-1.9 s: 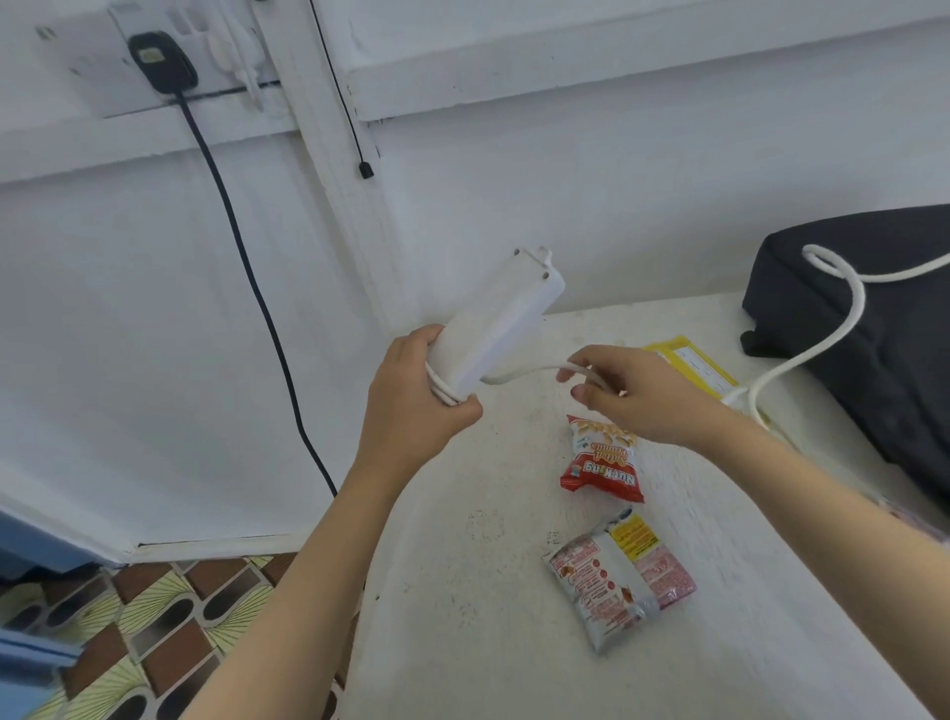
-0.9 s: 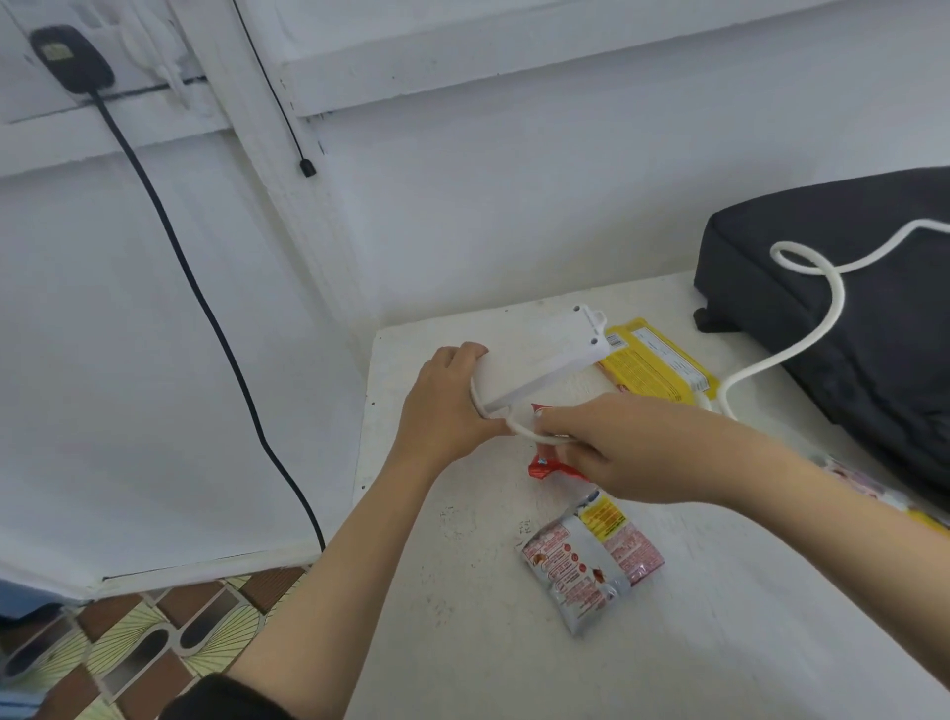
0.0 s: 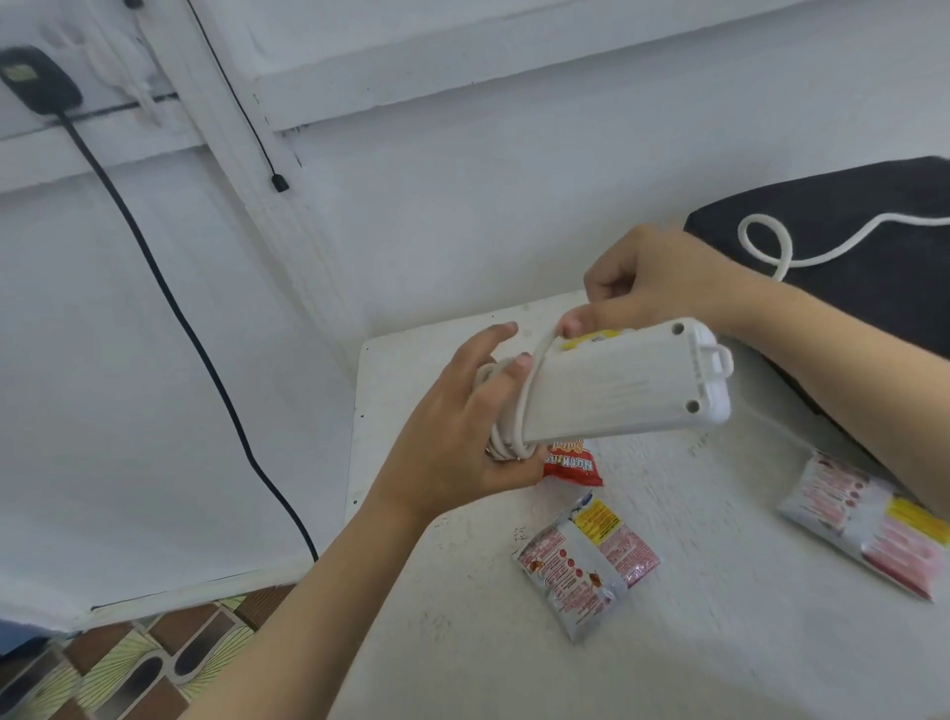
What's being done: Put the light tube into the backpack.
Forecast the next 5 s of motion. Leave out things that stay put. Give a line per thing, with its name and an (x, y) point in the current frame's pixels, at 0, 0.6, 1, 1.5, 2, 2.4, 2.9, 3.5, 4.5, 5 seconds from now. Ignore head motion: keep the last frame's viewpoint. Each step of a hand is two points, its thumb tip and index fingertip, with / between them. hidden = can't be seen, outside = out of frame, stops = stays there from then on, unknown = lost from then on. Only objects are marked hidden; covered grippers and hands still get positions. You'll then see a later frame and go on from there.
white power strip with cord: (601, 387) (499, 265) (526, 305) (527, 343) (526, 361) (512, 369) (567, 401) (580, 345) (546, 389) (542, 389)
left hand: (550, 438)/(534, 349) (525, 358)/(450, 305) (530, 381)/(477, 319) (502, 409)/(476, 344) (490, 411)/(475, 333) (527, 431)/(473, 352) (531, 435)/(511, 339) (546, 406)/(504, 343) (535, 427)/(506, 378) (539, 438)/(500, 386)
right hand: (553, 323)/(632, 312) (547, 396)/(555, 363) (590, 435)/(587, 441) (587, 439)/(581, 443) (549, 429)/(549, 432) (551, 424)/(564, 433) (540, 346)/(555, 356) (572, 396)/(577, 418) (552, 437)/(572, 446) (533, 444)/(541, 457)

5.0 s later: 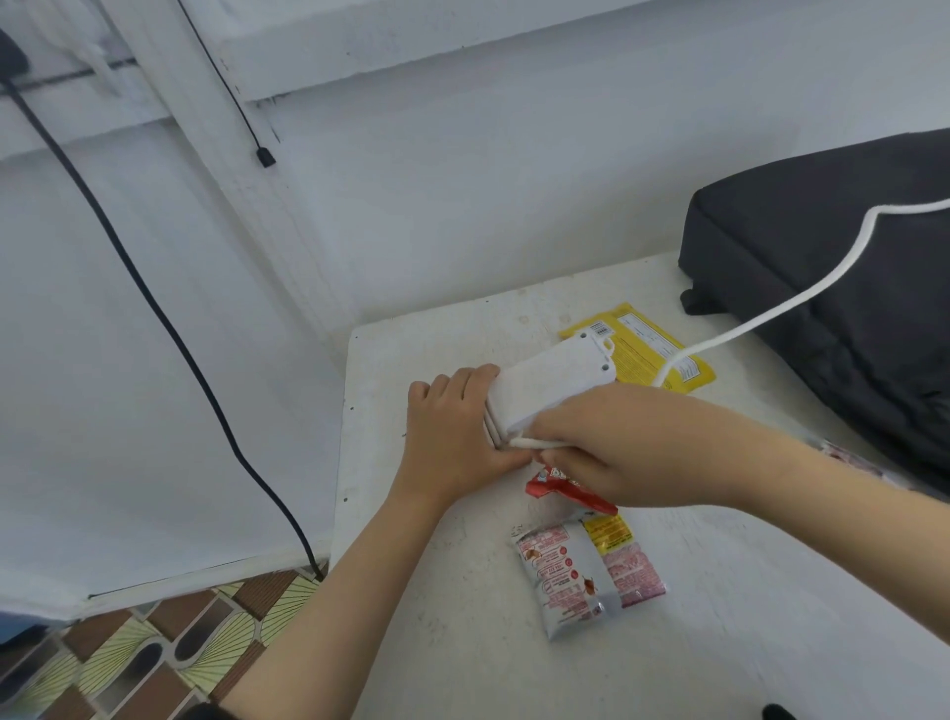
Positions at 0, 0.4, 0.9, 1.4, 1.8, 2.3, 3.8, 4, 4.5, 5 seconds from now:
white power strip with cord: (540, 383) (586, 426) (574, 334) (595, 305) (687, 336) (824, 397) outside outside outside outside
left hand: (537, 434)/(496, 378) (551, 448)/(518, 361) (552, 393)/(498, 322) (583, 372)/(533, 292) (683, 400)/(616, 318) (758, 425)/(728, 300) (949, 232)/(864, 183) outside/(905, 179) outside outside
right hand: (531, 444)/(540, 457) (544, 366)/(597, 349) (584, 364)/(600, 402) (644, 406)/(624, 382) (687, 449)/(692, 451) (795, 383)/(867, 331) outside outside outside outside

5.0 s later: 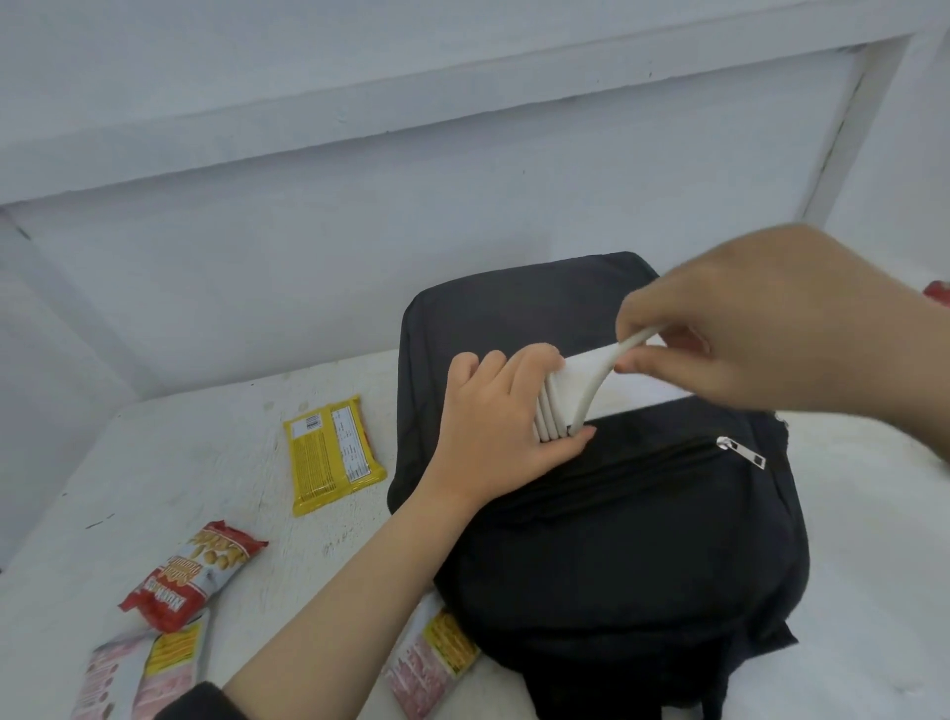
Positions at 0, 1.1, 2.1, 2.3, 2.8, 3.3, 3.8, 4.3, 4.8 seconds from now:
white power strip with cord: (606, 386) (525, 308) (541, 348) (544, 349) (545, 354) (543, 347) (548, 390) (609, 382) (513, 275)
left hand: (592, 420)/(553, 358) (549, 367)/(483, 308) (544, 400)/(525, 320) (555, 405)/(522, 324) (557, 402)/(507, 329) (557, 394)/(504, 334) (557, 419)/(534, 355) (573, 411)/(558, 327) (525, 324)/(457, 268)
right hand: (620, 351)/(654, 363) (583, 383)/(603, 391) (569, 402)/(619, 420) (575, 429)/(601, 440) (583, 409)/(607, 415) (604, 405)/(627, 415) (570, 390)/(577, 404) (574, 319)/(544, 337) (573, 390)/(588, 395)

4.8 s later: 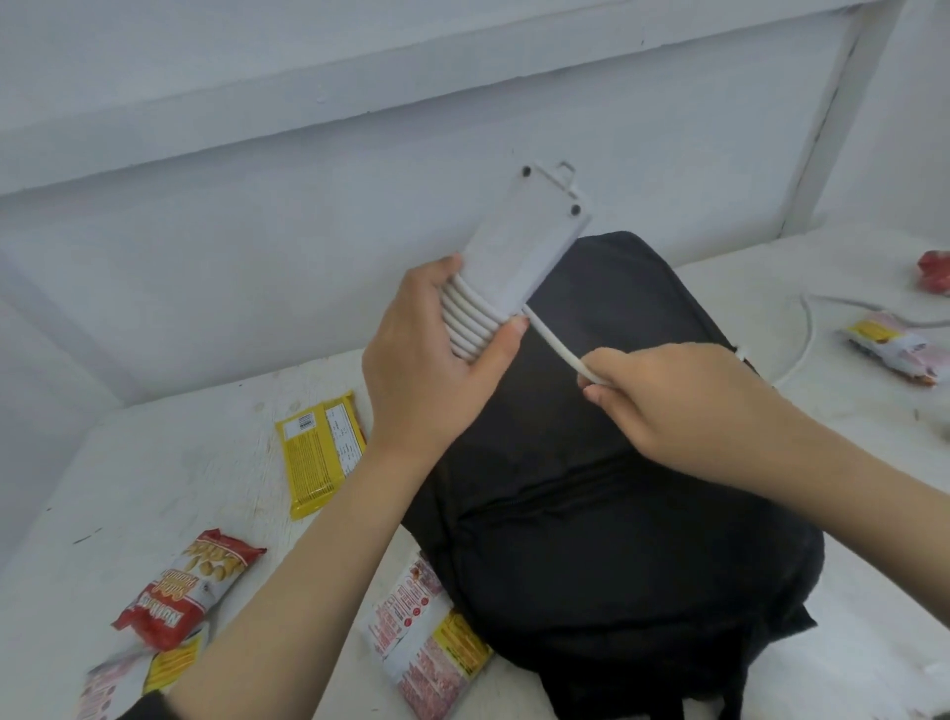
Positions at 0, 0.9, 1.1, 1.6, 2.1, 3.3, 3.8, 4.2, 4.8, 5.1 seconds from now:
white power strip with cord: (512, 260) (567, 310) (566, 331) (616, 376) (568, 287) (527, 300) (537, 310) (570, 349) (630, 358) (561, 280)
left hand: (527, 312)/(452, 255) (562, 355)/(519, 290) (572, 365)/(537, 304) (603, 410)/(565, 317) (575, 341)/(500, 271) (530, 344)/(484, 284) (557, 351)/(501, 292) (567, 387)/(525, 281) (623, 406)/(575, 322) (568, 322)/(515, 241)
right hand: (580, 379)/(595, 383) (563, 382)/(593, 392) (565, 348)/(576, 350) (598, 307)/(594, 305) (591, 319)/(600, 354) (549, 402)/(604, 418) (567, 412)/(594, 419) (567, 324)/(593, 315) (594, 306)/(584, 316) (611, 335)/(595, 327)

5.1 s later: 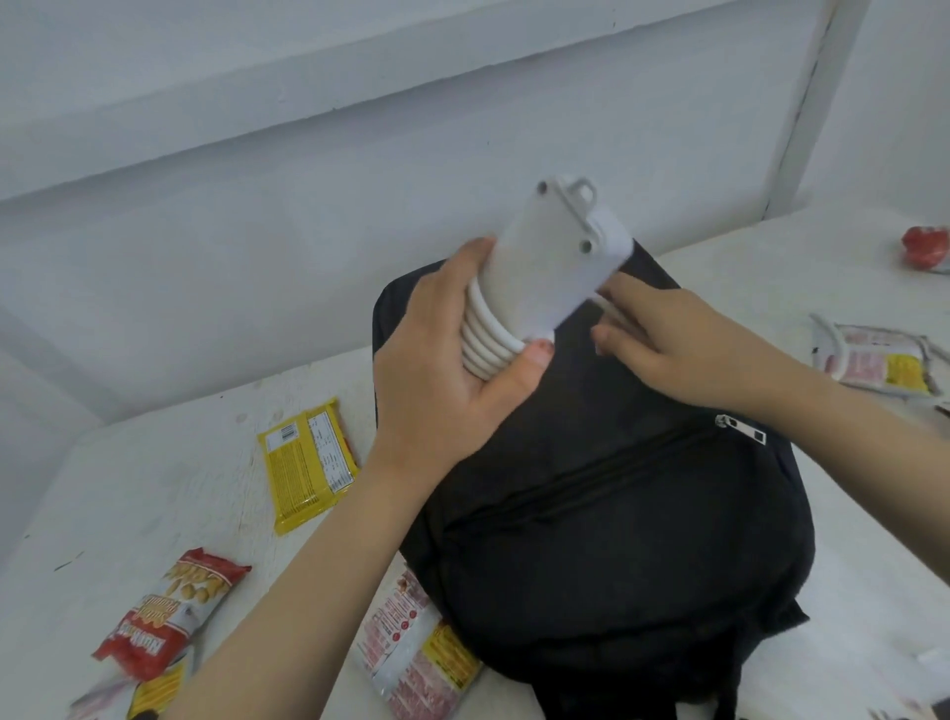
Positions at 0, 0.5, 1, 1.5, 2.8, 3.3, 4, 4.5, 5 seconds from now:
white power strip with cord: (534, 279) (470, 276) (503, 303) (518, 319) (546, 285) (520, 252) (507, 272) (516, 279) (531, 292)
left hand: (541, 324)/(483, 241) (508, 322)/(429, 260) (523, 350)/(466, 268) (537, 359)/(486, 297) (568, 335)/(491, 251) (555, 295)/(472, 227) (540, 311)/(465, 245) (543, 318)/(474, 255) (559, 329)/(493, 265)
right hand: (590, 332)/(573, 325) (602, 313)/(615, 318) (556, 385)/(618, 401) (547, 410)/(592, 422) (602, 306)/(606, 280) (643, 278)/(639, 274) (620, 281)/(616, 285) (588, 324)/(625, 334) (568, 358)/(572, 356)

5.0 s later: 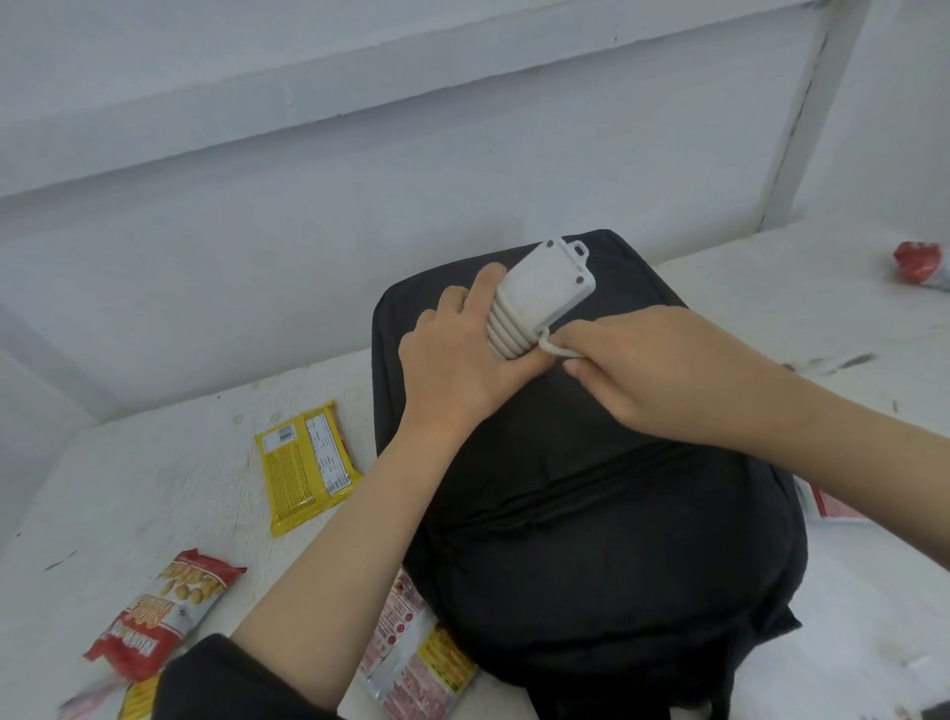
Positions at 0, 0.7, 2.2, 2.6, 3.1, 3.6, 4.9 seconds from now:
white power strip with cord: (531, 298) (513, 289) (503, 230) (464, 250) (465, 292) (507, 344) (528, 317)
left hand: (558, 335)/(494, 271) (532, 310)/(484, 264) (549, 265)/(460, 186) (502, 274)/(429, 213) (496, 318)/(434, 265) (540, 361)/(490, 303) (554, 342)/(500, 267)
right hand: (568, 364)/(571, 362) (631, 324)/(660, 350) (599, 310)/(626, 304) (642, 299)/(670, 321) (599, 301)/(597, 311) (536, 289)/(540, 305) (604, 386)/(591, 365)

